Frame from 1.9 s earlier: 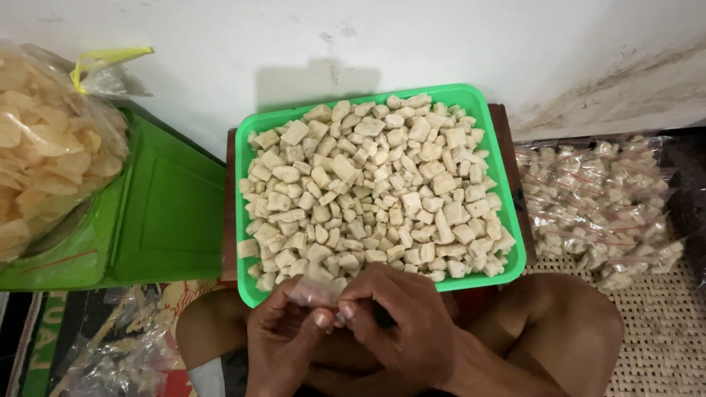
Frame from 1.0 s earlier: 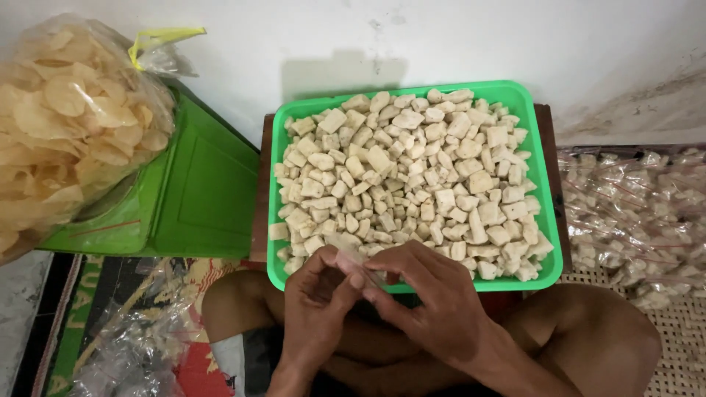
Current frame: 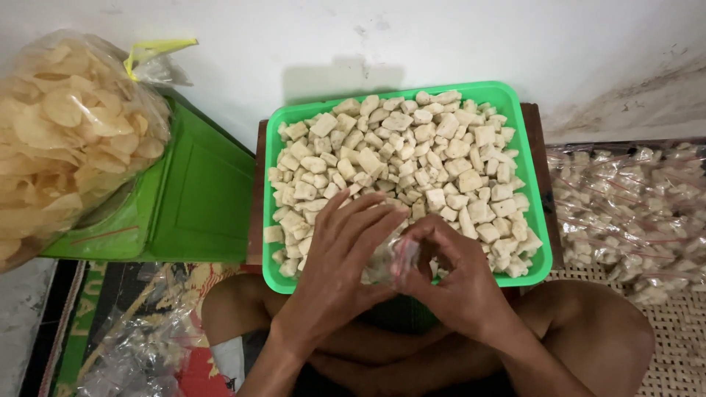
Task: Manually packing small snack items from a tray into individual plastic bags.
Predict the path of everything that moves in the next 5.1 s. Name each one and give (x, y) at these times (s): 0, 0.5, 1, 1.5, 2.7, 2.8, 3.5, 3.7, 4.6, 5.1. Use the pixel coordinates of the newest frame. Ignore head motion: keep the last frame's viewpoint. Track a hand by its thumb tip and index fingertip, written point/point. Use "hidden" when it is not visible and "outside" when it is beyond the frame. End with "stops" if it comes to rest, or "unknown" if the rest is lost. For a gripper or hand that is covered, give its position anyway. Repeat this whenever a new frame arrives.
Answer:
small clear zip bag with red seal: (389, 260) (388, 255) (356, 196) (383, 148) (378, 163) (381, 163) (392, 174) stops
left hand: (406, 283)/(404, 213) (406, 265)/(403, 223) (385, 206)/(359, 162) (410, 165)/(389, 114) (411, 183)/(371, 120) (411, 186)/(373, 121) (420, 202)/(394, 138) (416, 202)/(396, 143) (402, 194)/(383, 133) (409, 197)/(385, 135)
right hand: (398, 276)/(403, 251) (411, 253)/(404, 226) (477, 222)/(483, 187) (445, 193)/(442, 177) (419, 204)/(426, 187) (421, 203)/(428, 189) (430, 174)/(438, 142) (397, 207)/(393, 187) (427, 223)/(424, 207) (420, 217)/(421, 199)

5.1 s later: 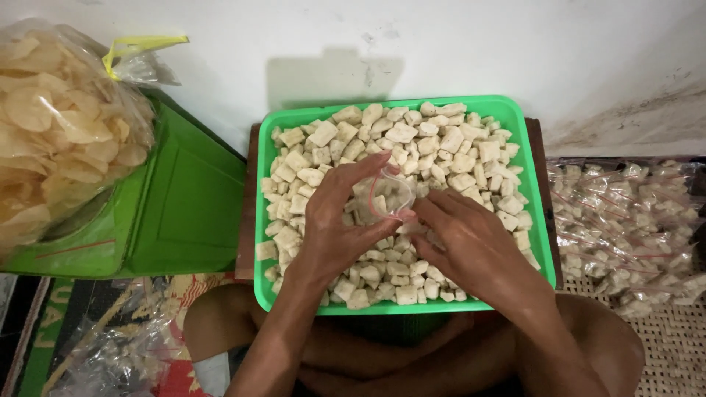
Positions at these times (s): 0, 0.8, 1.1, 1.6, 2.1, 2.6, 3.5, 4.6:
small clear zip bag with red seal: (384, 197) (387, 207) (393, 205) (385, 207) (380, 210) (371, 193) (385, 206) (369, 196)
oblong beige snack piece: (411, 227) (414, 199) (402, 205) hidden hidden hidden hidden hidden
left hand: (406, 220)/(383, 157) (405, 228)/(399, 168) (411, 228)/(397, 166) (408, 233)/(398, 167) (404, 226)/(397, 170) (402, 205)/(367, 151) (404, 225)/(399, 171) (400, 205)/(363, 153)
right hand: (417, 239)/(418, 221) (434, 214)/(435, 187) (426, 211)/(432, 195) (401, 237)/(401, 211) (390, 249)/(387, 198) (387, 244)/(393, 229) (411, 222)/(413, 197) (392, 263)/(385, 247)

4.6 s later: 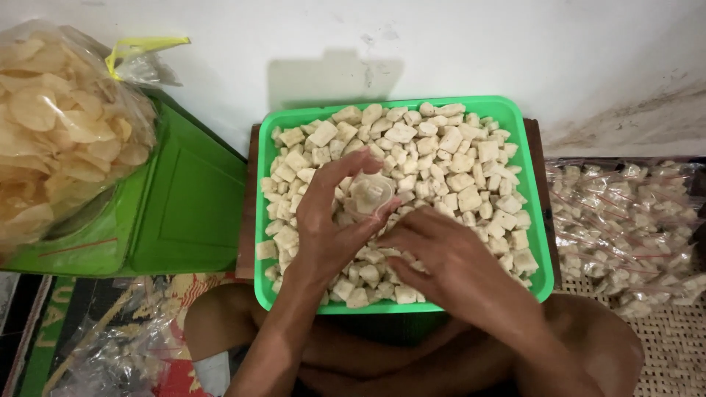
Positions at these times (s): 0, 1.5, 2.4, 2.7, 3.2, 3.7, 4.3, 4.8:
small clear zip bag with red seal: (367, 195) (378, 208) (368, 199) (368, 200) (376, 207) (372, 208) (364, 201) (363, 202)
left hand: (398, 204)/(362, 152) (397, 229)/(393, 170) (397, 204)/(366, 152) (397, 206)/(366, 152) (408, 221)/(383, 162) (402, 224)/(388, 164) (394, 201)/(360, 154) (396, 202)/(361, 154)
right hand: (390, 261)/(383, 246) (373, 250)/(384, 227) (400, 270)/(409, 255) (404, 273)/(401, 250) (407, 210)/(417, 186) (367, 251)/(377, 192) (416, 244)/(419, 224) (395, 269)/(394, 249)

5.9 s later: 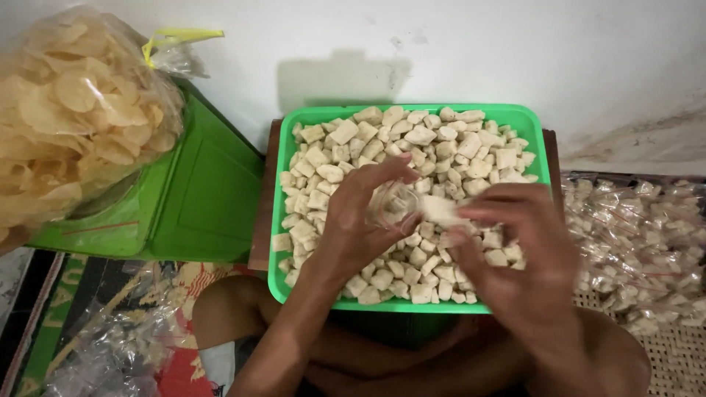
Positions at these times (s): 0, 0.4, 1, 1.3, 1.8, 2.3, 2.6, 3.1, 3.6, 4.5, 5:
small clear zip bag with red seal: (393, 205) (392, 205) (395, 203) (395, 205) (402, 201) (372, 189) (379, 195) (391, 201) (390, 207) (427, 202) (424, 213)
chunky beige snack piece: (440, 211) (390, 206) hidden hidden hidden hidden hidden hidden hidden hidden hidden
chunky beige snack piece: hidden hidden hidden hidden hidden hidden hidden (448, 204) (388, 209) hidden hidden
left hand: (421, 217)/(405, 167) (421, 220)/(400, 160) (418, 220)/(399, 152) (419, 224)/(401, 153) (410, 230)/(406, 179) (404, 197)/(366, 153) (412, 197)/(386, 163) (417, 210)/(400, 170) (417, 223)/(407, 174) (413, 204)/(405, 187) (402, 197)/(385, 175)
right hand: (450, 230)/(467, 215) (411, 242)/(409, 212) (422, 218)/(417, 206) (404, 223)/(404, 215) (409, 229)/(403, 215) (428, 250)/(433, 239) (419, 242)/(422, 236) (461, 217)/(474, 203) (399, 227)/(402, 213) (456, 204)/(452, 190) (449, 207)/(474, 148)

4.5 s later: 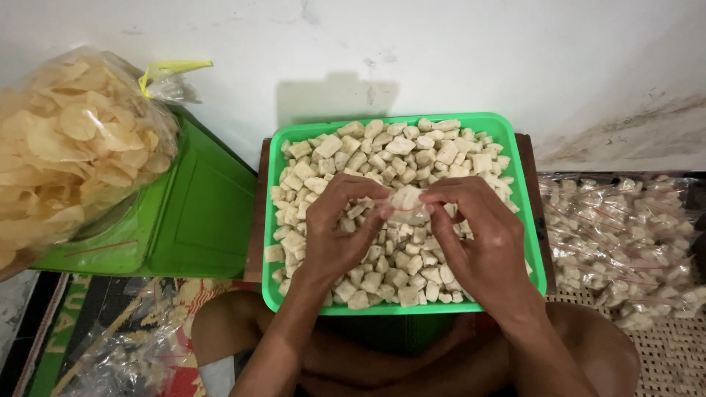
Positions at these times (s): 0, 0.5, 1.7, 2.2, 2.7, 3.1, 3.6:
small clear zip bag with red seal: (405, 207) (402, 218) (406, 222) (405, 223) (411, 222) stops
left hand: (392, 210)/(384, 194) (382, 204)/(365, 184) (395, 215)/(393, 211) (394, 214)/(394, 212) (400, 215)/(398, 206) stops
right hand: (431, 208)/(425, 195) (423, 211)/(442, 156) (417, 213)/(417, 202) (411, 217)/(413, 211) (423, 210)/(421, 206) (421, 221)/(422, 207) (425, 217)/(424, 214)

